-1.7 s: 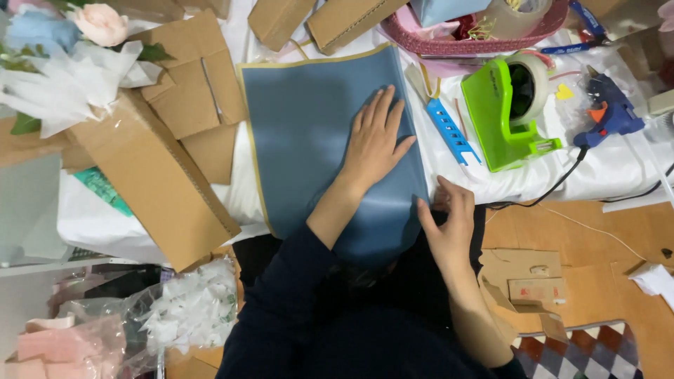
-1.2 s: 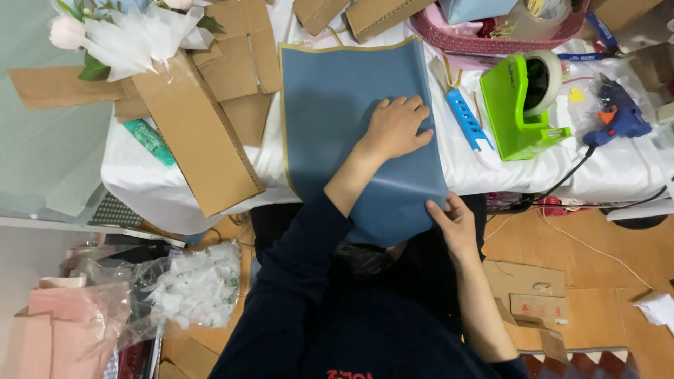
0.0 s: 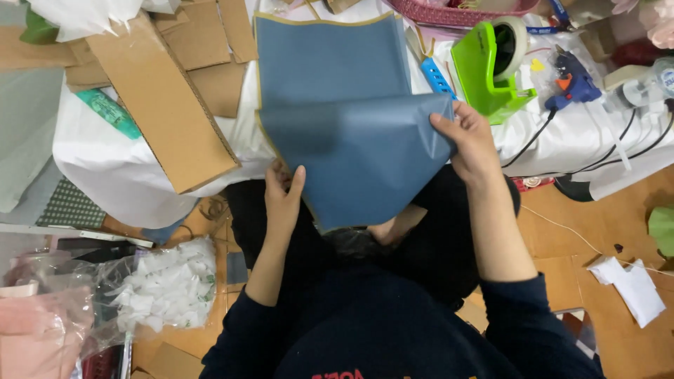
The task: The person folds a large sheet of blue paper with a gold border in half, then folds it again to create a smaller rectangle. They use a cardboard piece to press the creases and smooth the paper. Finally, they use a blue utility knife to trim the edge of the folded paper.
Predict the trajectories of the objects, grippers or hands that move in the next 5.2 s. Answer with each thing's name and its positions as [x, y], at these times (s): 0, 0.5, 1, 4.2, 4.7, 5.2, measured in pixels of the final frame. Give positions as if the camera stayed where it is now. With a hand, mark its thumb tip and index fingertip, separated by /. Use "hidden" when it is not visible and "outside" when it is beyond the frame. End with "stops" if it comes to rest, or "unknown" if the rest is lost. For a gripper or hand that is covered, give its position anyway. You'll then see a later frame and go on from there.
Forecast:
blue paper sheet with gold border: [353, 121] [369, 130] [373, 107] outside outside outside
blue paper sheet with gold border: hidden hidden hidden [347, 64] [349, 64] [369, 76]
left hand: [305, 164]/[282, 156] [310, 154]/[309, 157] [307, 134]/[309, 132] [301, 98]/[284, 80] [314, 109]/[301, 87] [269, 107]/[252, 61]
right hand: [432, 115]/[439, 113] [456, 43]/[471, 32] unknown

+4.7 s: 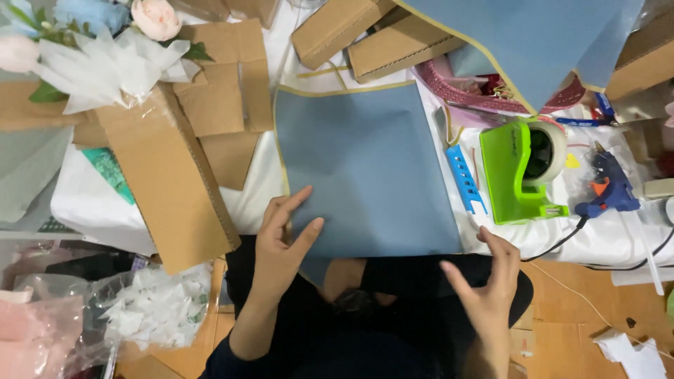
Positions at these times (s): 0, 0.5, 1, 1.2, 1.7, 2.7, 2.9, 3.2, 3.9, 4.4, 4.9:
blue paper sheet with gold border: [363, 174] [382, 213] [444, 152] [435, 205] [435, 247] [474, 263] [477, 260] [474, 261] [463, 257] [440, 210] [366, 159]
translucent pale pink paper scrap with gold edge: [326, 76] [326, 76] [326, 76] [326, 76] [326, 76] [337, 119] [333, 116] [344, 113] [248, 59] stops
left hand: [319, 220]/[309, 188] [262, 271]/[256, 185] [306, 202]/[298, 162] [292, 170]/[291, 144] [282, 112]/[291, 104] [327, 135]/[299, 132] [332, 118]/[298, 121] [349, 133]/[315, 113] [255, 52]/[172, 36] [300, 57]/[292, 32] [307, 209]/[309, 185]
right hand: [447, 261]/[485, 230] [451, 262]/[448, 231] [552, 98]/[535, 78] [517, 182]/[524, 162] [497, 256]/[504, 255] [545, 287]/[552, 296] [548, 289]/[561, 304] [544, 285]/[552, 294] [534, 281]/[541, 283] [527, 224]/[526, 206] [445, 147]/[468, 132]

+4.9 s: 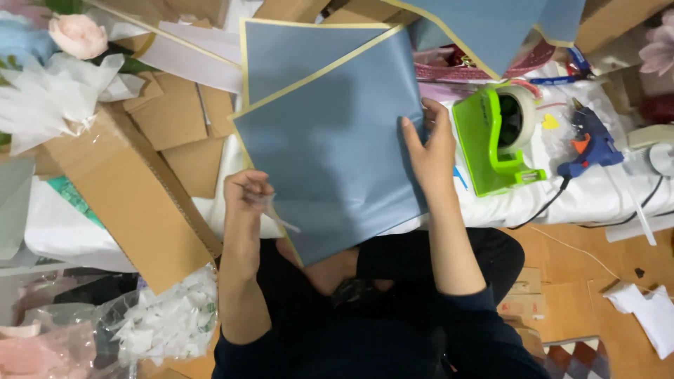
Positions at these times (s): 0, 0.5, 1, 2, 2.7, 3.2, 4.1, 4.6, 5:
blue paper sheet with gold border: [332, 142] [326, 153] [326, 153] [326, 153] [326, 153] [326, 160] [367, 179] [363, 179] [338, 157]
small scrap of clear tape: [268, 205] [394, 220] hidden hidden hidden hidden hidden hidden hidden
left hand: [262, 200]/[262, 175] [386, 215]/[398, 206] [322, 202]/[390, 177] [319, 200]/[329, 184] [302, 196]/[301, 172] [282, 245]/[281, 253] [291, 187]/[261, 165] [296, 180]/[266, 149] [259, 169]/[248, 149]
right hand: [405, 118]/[426, 99] [394, 234]/[400, 187] [388, 240]/[388, 214] [583, 122]/[581, 109] [436, 200]/[440, 182] [398, 187]/[420, 148] [432, 200]/[447, 194] [418, 208]/[439, 183] [415, 240]/[448, 171]

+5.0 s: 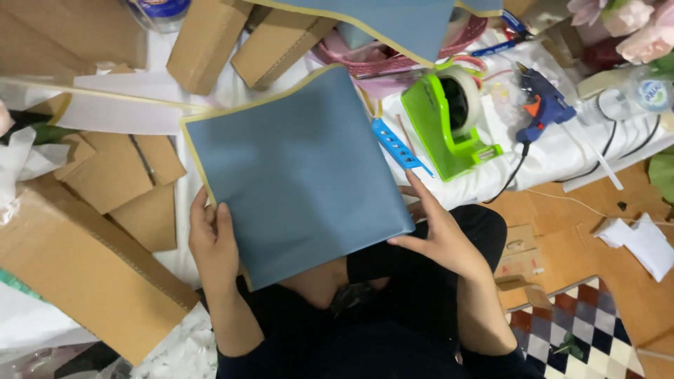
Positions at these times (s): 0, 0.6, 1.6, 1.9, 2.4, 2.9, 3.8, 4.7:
blue paper sheet with gold border: [298, 177] [296, 180] [291, 184] [290, 184] [281, 187] stops
left hand: [219, 208]/[204, 189] [220, 216]/[199, 196] [217, 219]/[191, 197] [215, 219]/[191, 196] [203, 224]/[176, 203] [202, 227]/[177, 204] [242, 310]/[230, 289] [229, 296]/[245, 287]
right hand: [393, 243]/[410, 167] [413, 209]/[388, 190] [335, 201]/[340, 147] [334, 204]/[339, 149] [325, 203]/[333, 152] [323, 202]/[332, 154] [325, 202]/[330, 153] [329, 198]/[332, 151]

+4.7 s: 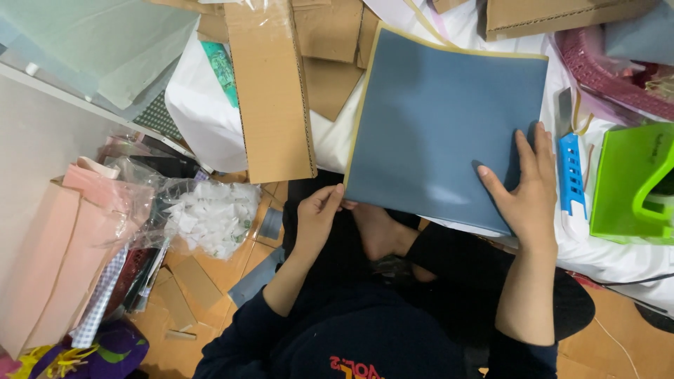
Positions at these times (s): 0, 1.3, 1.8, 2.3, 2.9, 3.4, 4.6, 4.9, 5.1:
blue paper sheet with gold border: [444, 132] [443, 139] [442, 144] [441, 146] [441, 144] [430, 146] [433, 142] [437, 140] [431, 143]
left hand: [341, 188]/[352, 190] [379, 73]/[354, 52] [360, 67]/[360, 54] [357, 69]/[358, 56] [431, 79]/[431, 50] [516, 117]/[524, 100] [531, 115]/[537, 77] stops
right hand: [482, 170]/[520, 131] [476, 174]/[509, 137] [480, 183]/[513, 141] [477, 181]/[511, 141] [475, 183]/[511, 144] [473, 183]/[511, 146] [475, 204]/[545, 150] [468, 253]/[536, 197] [505, 241]/[529, 198]

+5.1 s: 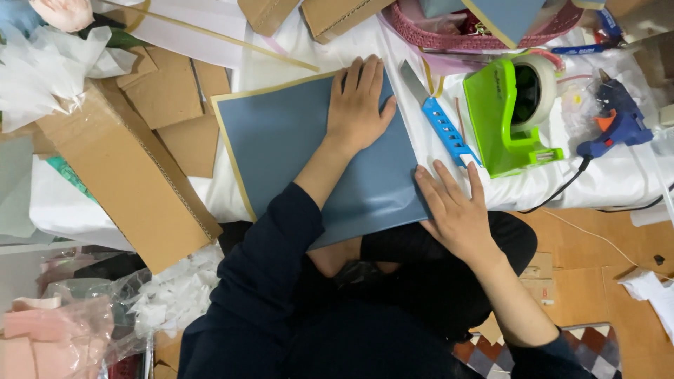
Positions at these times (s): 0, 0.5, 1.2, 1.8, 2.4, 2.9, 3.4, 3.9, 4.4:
blue paper sheet with gold border: [318, 158] [323, 157] [320, 159] [314, 159] [319, 161] [320, 158] [323, 158] [323, 158] [313, 178]
cardboard box bouquet with flowers and white tulle: [105, 142] [105, 142] [105, 142] [105, 142] [105, 142] [105, 142] [121, 143] [132, 165] [265, 117]
left hand: [394, 95]/[379, 61] [393, 93]/[380, 61] [394, 93]/[381, 61] [388, 96]/[375, 65] [381, 94]/[372, 72] [400, 109]/[387, 63] [135, 227]/[118, 240] [173, 260]/[166, 249] [307, 223]/[285, 188]
right hand: [424, 216]/[418, 174] [430, 171]/[413, 155] [429, 203]/[410, 192] [424, 210]/[405, 200] [406, 159]/[402, 138] [393, 156]/[391, 136] [396, 156]/[393, 136] [396, 157]/[394, 137] [383, 173]/[376, 153]

